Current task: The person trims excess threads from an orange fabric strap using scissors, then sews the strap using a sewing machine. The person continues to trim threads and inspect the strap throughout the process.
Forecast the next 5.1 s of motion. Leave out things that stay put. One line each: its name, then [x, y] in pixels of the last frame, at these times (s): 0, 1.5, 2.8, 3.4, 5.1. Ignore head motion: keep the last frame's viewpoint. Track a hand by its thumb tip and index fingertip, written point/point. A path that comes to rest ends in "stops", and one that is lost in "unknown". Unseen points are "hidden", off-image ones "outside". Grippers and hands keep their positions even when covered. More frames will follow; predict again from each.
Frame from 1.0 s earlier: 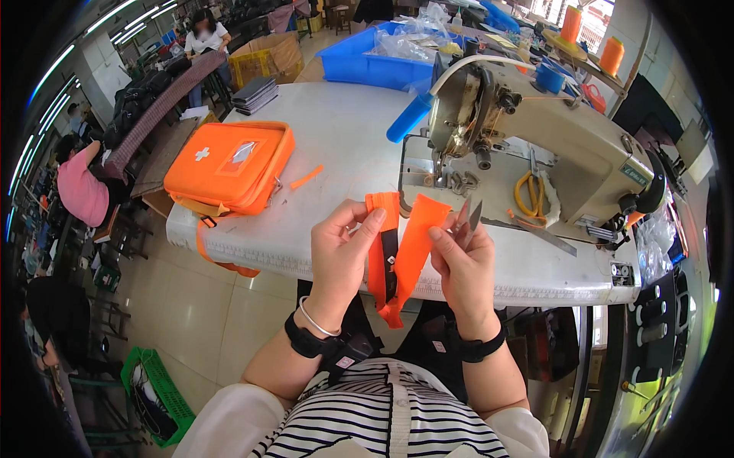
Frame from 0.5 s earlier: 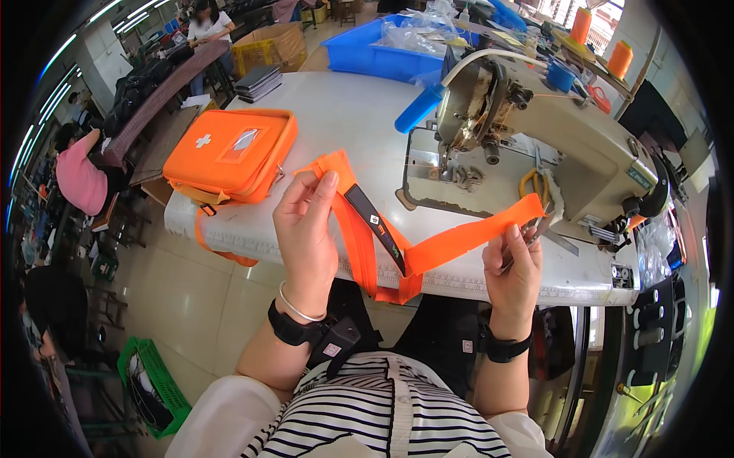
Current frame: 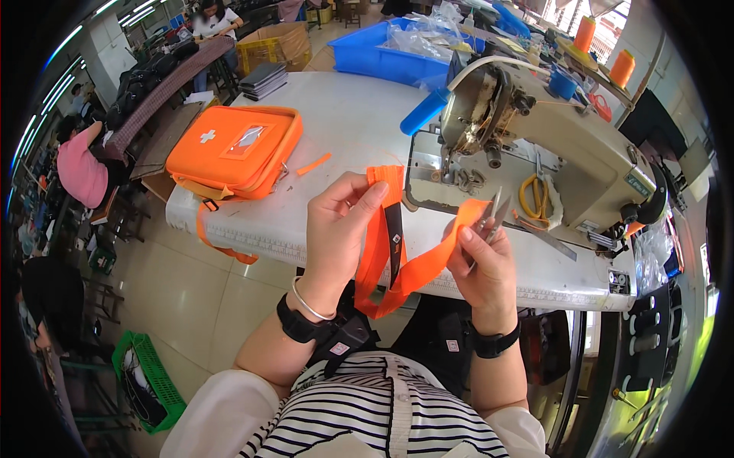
orange fabric strap with black label: [397, 273] [402, 249] [448, 309] [450, 295] [432, 266]
small metal thread snips: [490, 222] [529, 261] [491, 279] [498, 262] [480, 235]
left hand: [382, 188]/[386, 187] [315, 154]/[327, 146] [450, 267]/[451, 258] [445, 273]/[451, 265] [429, 249]/[429, 247]
right hand: [461, 230]/[464, 225] [525, 250]/[519, 252] [454, 272]/[458, 268] [458, 265]/[463, 255] [439, 239]/[442, 240]

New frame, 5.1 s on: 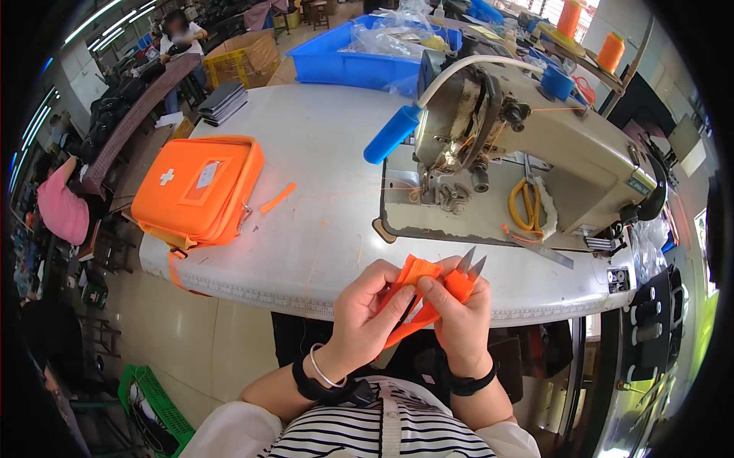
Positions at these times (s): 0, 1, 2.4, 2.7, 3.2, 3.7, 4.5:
orange fabric strap with black label: [415, 309] [378, 298] [379, 261] [383, 256] [377, 272] [382, 274] [400, 297]
small metal thread snips: [468, 270] [536, 251] [552, 294] [422, 288] [436, 269] [462, 248] [441, 255]
left hand: [411, 291]/[411, 288] [335, 207]/[337, 203] [341, 168]/[343, 174] [349, 171]/[351, 176] [339, 180]/[343, 176] [370, 205]/[372, 200] [392, 252]/[400, 247]
right hand: [421, 279]/[425, 278] [494, 249]/[498, 234] [521, 273]/[537, 268] [405, 277]/[419, 263] [408, 284]/[409, 266] [416, 263]/[422, 239] [399, 257]/[406, 257]

